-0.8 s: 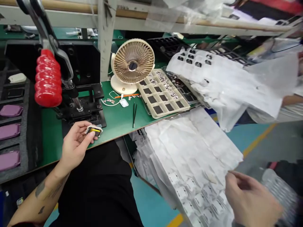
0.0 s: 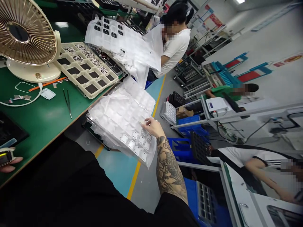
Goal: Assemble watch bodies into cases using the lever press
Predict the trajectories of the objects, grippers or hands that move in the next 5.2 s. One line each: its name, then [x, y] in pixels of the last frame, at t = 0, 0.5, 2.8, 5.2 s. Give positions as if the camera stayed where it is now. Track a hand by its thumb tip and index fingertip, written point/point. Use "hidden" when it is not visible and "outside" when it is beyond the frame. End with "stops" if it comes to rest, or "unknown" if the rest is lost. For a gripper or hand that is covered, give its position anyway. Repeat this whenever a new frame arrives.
cream watch back cover: [146, 123] [137, 113] outside hidden
right hand: [143, 126]/[144, 121] [134, 115]/[134, 112] unknown

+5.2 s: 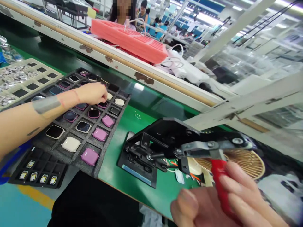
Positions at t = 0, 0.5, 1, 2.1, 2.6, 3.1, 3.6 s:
purple watch body: [102, 105] [113, 138] [134, 203] [148, 179] [146, 180] [146, 180] [148, 180]
black tweezers: hidden [190, 199] outside [180, 215] [177, 218] [170, 202] [179, 204]

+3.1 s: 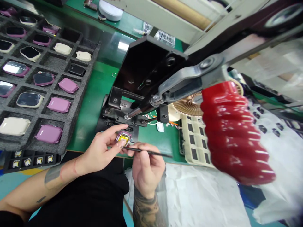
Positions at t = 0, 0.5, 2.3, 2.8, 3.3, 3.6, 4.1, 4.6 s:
purple watch body: [124, 138] [124, 138] hidden hidden [134, 152] [139, 151] [132, 150] [132, 152]
black tweezers: [147, 152] [156, 151] [170, 145] stops
small silver component: hidden hidden hidden [220, 138] [190, 142] [160, 147] [141, 151] [140, 156]
left hand: [126, 142]/[129, 129] [122, 135]/[128, 127] unknown
right hand: [142, 149]/[139, 147] [151, 151]/[149, 149] [208, 131]/[212, 132] [214, 135]/[218, 136] unknown

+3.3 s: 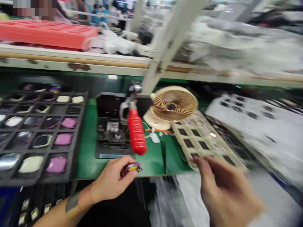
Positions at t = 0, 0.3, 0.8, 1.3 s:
small silver component: [179, 146] [149, 156] [133, 164] [133, 169]
left hand: [135, 170]/[136, 168] [135, 167]/[136, 169] [132, 168]/[131, 174] [132, 169]/[133, 170]

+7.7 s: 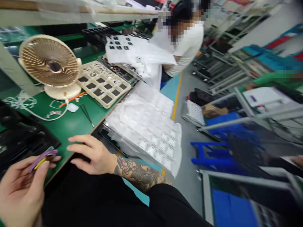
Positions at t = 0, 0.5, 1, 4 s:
purple watch body: [45, 160] hidden hidden [53, 152]
cream watch back cover: hidden [176, 133] [175, 124] hidden
right hand: [72, 161]/[68, 149] [173, 133]/[175, 132] [170, 124]/[173, 119] unknown

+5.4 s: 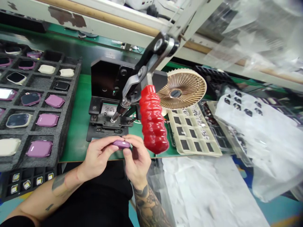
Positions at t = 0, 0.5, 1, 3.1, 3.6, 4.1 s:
red press lever handle: [153, 120] [153, 120] outside hidden [162, 122] [162, 122]
cream watch body: hidden hidden [104, 123] [41, 83] [40, 80] [40, 80]
purple watch body: [122, 145] [124, 144] [105, 144] hidden hidden hidden
black tweezers: [171, 134] [171, 134] [171, 134] hidden hidden [165, 143]
cream watch back cover: hidden hidden [104, 123] [41, 83] [40, 80] [40, 80]
purple watch back cover: [122, 144] [124, 143] [105, 143] hidden hidden hidden
left hand: [118, 144]/[124, 141] [122, 143]/[126, 133] [111, 154]/[105, 141] [41, 83]/[46, 77] unknown
right hand: [125, 146]/[124, 141] [154, 152]/[160, 118] [179, 125]/[149, 101] unknown

